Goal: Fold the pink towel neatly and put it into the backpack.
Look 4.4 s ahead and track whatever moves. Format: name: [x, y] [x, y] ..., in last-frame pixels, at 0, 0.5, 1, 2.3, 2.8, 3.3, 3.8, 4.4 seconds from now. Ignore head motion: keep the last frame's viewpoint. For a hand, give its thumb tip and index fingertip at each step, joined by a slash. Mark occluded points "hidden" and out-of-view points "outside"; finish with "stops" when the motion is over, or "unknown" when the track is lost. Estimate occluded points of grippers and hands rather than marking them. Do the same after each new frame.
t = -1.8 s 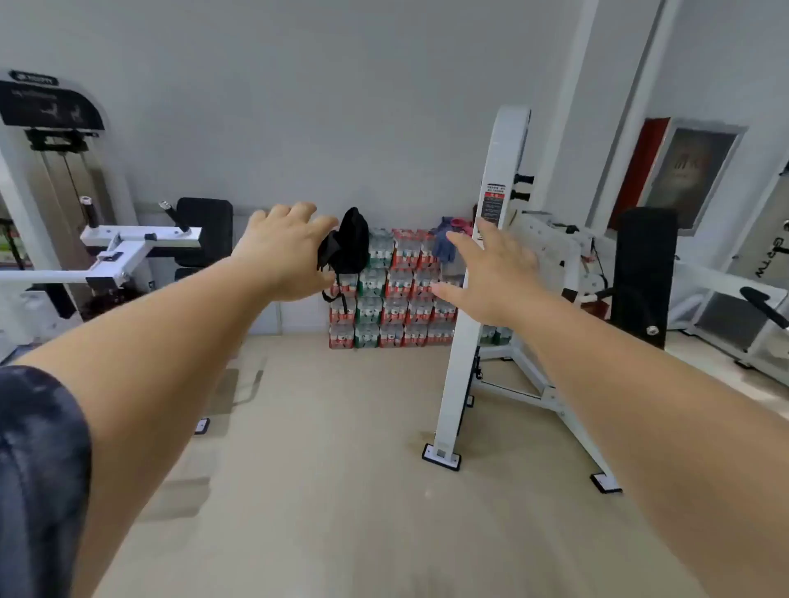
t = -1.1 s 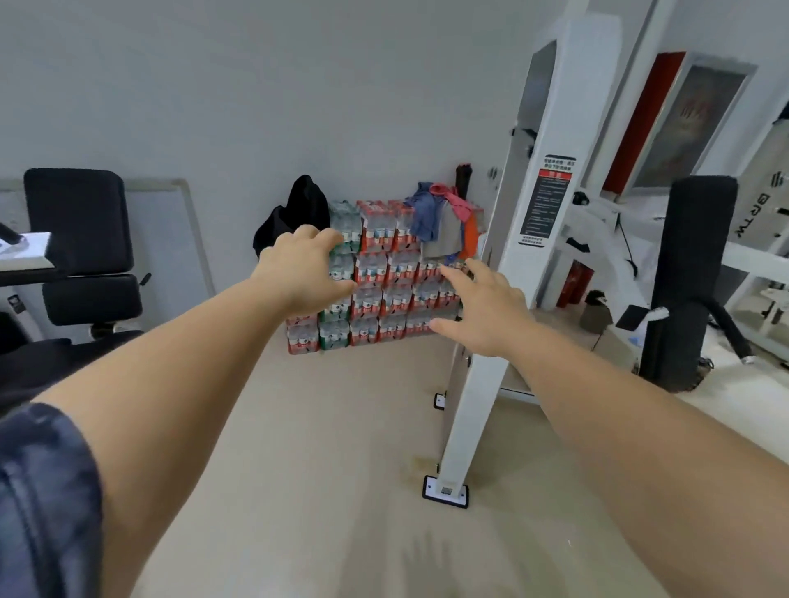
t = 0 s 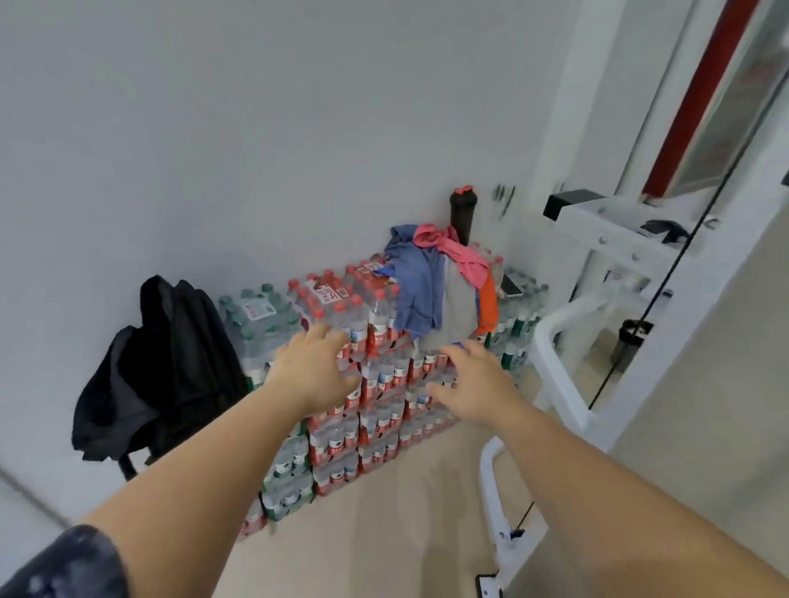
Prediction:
pink towel: [454, 252] [454, 252] [442, 232] [385, 209] [299, 253] [311, 271] [347, 272] [358, 282]
left hand: [360, 374]/[350, 335] [382, 293]/[379, 274] [422, 251]/[427, 236] [343, 195]/[349, 196] [302, 220]/[304, 224] [267, 242]/[266, 249] [307, 269]/[297, 270] [322, 262]/[312, 257]
right hand: [426, 384]/[442, 347] [417, 300]/[427, 296] [452, 247]/[457, 257] [405, 195]/[404, 197] [308, 240]/[302, 240] [349, 256]/[366, 265] [400, 252]/[407, 250] [368, 254]/[371, 244]

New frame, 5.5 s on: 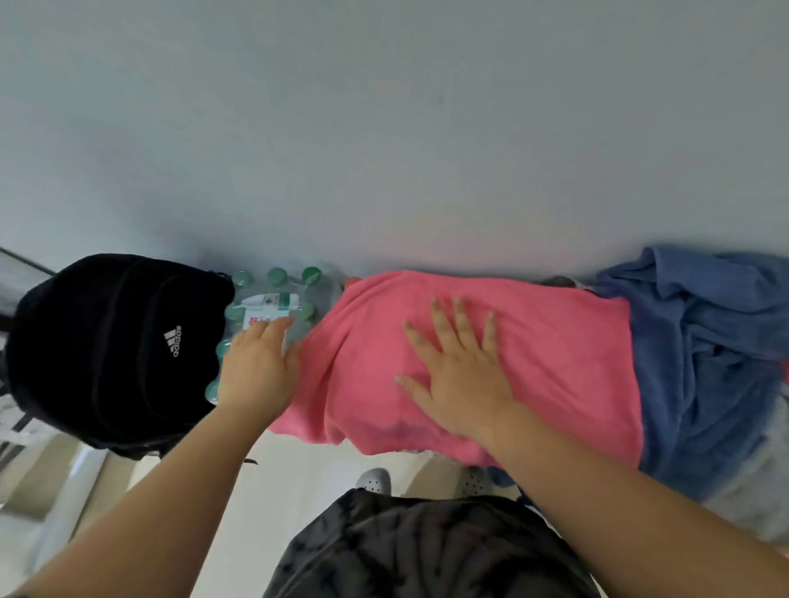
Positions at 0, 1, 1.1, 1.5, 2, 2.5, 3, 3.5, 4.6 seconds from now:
pink towel: [462, 364] [390, 366] [389, 368] [391, 360] [401, 357] [410, 358] [396, 347] [473, 376] [486, 395]
left hand: [293, 346]/[284, 329] [238, 312]/[248, 291] [250, 322]/[258, 296] [242, 351]/[234, 324] [263, 397]/[245, 386] [259, 375]/[246, 378] [242, 378]/[235, 389] [457, 428]/[467, 400] [362, 411]/[348, 420]
right hand: [399, 373]/[408, 317] [376, 367]/[401, 317] [351, 360]/[382, 315] [284, 339]/[293, 293] [277, 348]/[307, 342] [297, 291]/[309, 325] [288, 246]/[274, 260] [474, 258]/[466, 266] [379, 341]/[377, 303]

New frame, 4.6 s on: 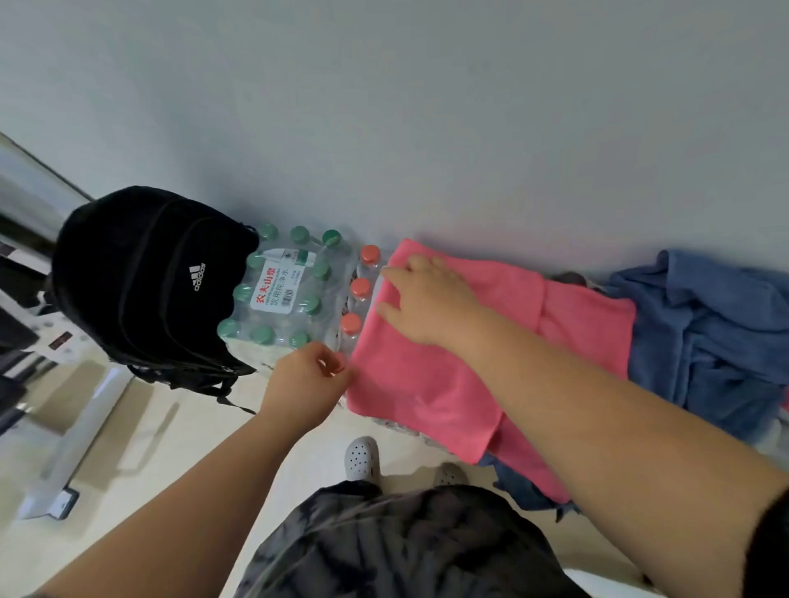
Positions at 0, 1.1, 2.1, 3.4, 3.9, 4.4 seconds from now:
pink towel: [475, 370] [407, 313] [322, 305] [343, 310] [353, 294] [359, 304]
left hand: [354, 365]/[339, 371] [274, 359]/[294, 336] [335, 348]/[315, 354] [392, 377]/[391, 375] [385, 370]/[392, 366] [366, 334]/[366, 324]
right hand: [380, 302]/[385, 267] [294, 259]/[335, 229] [358, 291]/[378, 278] [404, 294]/[411, 274] [417, 246]/[418, 229] [380, 327]/[393, 285]

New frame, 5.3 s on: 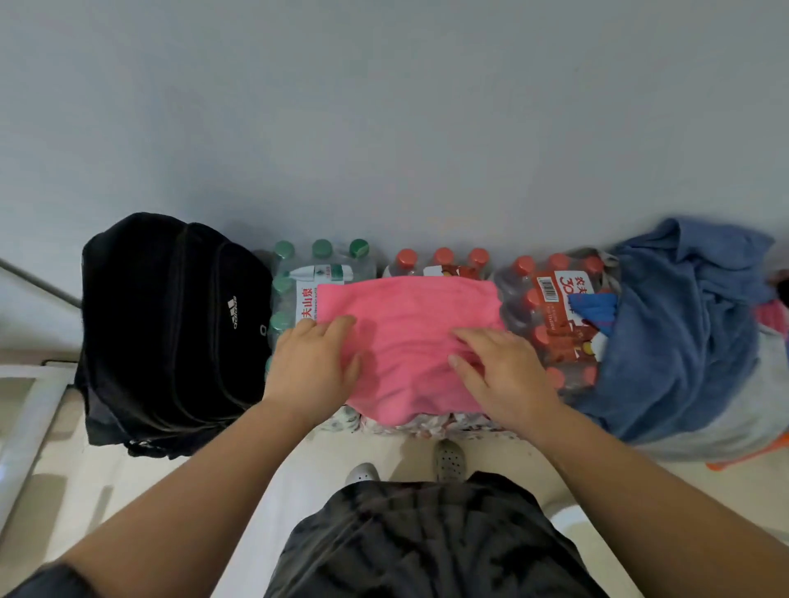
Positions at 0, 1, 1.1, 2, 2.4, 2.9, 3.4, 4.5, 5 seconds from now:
pink towel: [407, 345] [420, 343] [418, 346] [452, 378] [496, 411] [509, 406] [540, 413] [449, 395] [417, 337]
left hand: [355, 358]/[346, 331] [323, 305]/[341, 297] [320, 303]/[335, 295] [362, 295]/[374, 293] [389, 354]/[392, 349] [386, 353]/[406, 335] [422, 365]/[427, 355] [337, 321]/[333, 315] [326, 275]/[326, 271]
right hand: [452, 354]/[454, 335] [481, 303]/[485, 297] [489, 307]/[496, 302] [559, 390]/[569, 391] [608, 424]/[620, 417] [631, 413]/[626, 420] [641, 419]/[668, 419] [538, 297]/[541, 305] [492, 266]/[486, 268]

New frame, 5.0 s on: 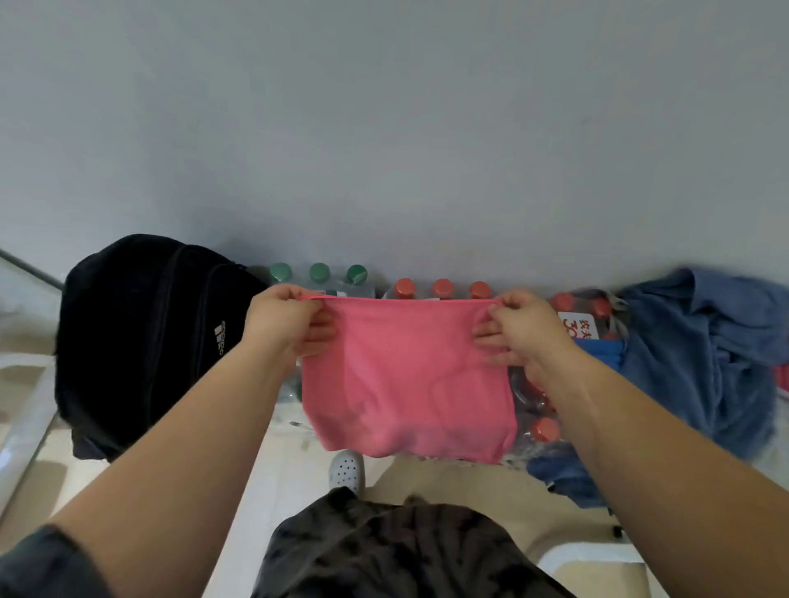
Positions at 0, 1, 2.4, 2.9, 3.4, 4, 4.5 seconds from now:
pink towel: [407, 376] [397, 345] [382, 343] [380, 343] [390, 344] [394, 344] [392, 331]
left hand: [318, 305]/[318, 301] [297, 343]/[303, 346] [341, 342]/[324, 294] [334, 352]/[328, 293] [328, 344]/[335, 306] [316, 337]/[331, 299] [324, 315]/[331, 264]
right hand: [492, 306]/[484, 308] [491, 362]/[482, 364] [401, 346]/[426, 298] [374, 353]/[396, 304] [375, 341]/[392, 299] [378, 349]/[390, 303] [394, 339]/[407, 295]

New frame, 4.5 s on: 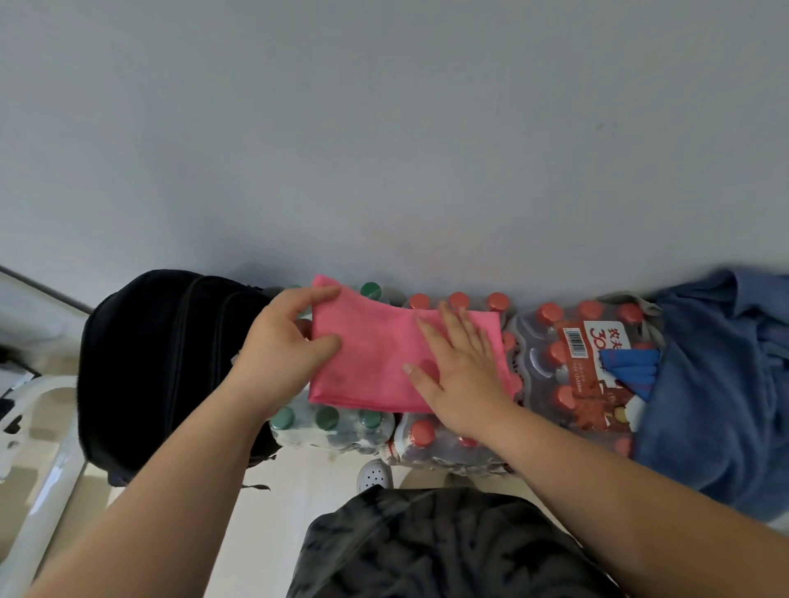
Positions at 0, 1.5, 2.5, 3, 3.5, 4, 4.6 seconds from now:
pink towel: [404, 353] [462, 362] [468, 383] [472, 384] [463, 329] [477, 355] [485, 354]
left hand: [334, 341]/[339, 289] [508, 365]/[493, 310] [452, 391]/[418, 336] [446, 384]/[429, 359] [436, 314]/[429, 302] [461, 374]/[447, 327] [480, 340]/[464, 296]
right hand: [407, 361]/[420, 312] [505, 350]/[498, 313] [485, 405]/[492, 356] [492, 379]/[460, 314] [480, 333]/[481, 285] [512, 395]/[494, 351] [496, 336]/[488, 300]

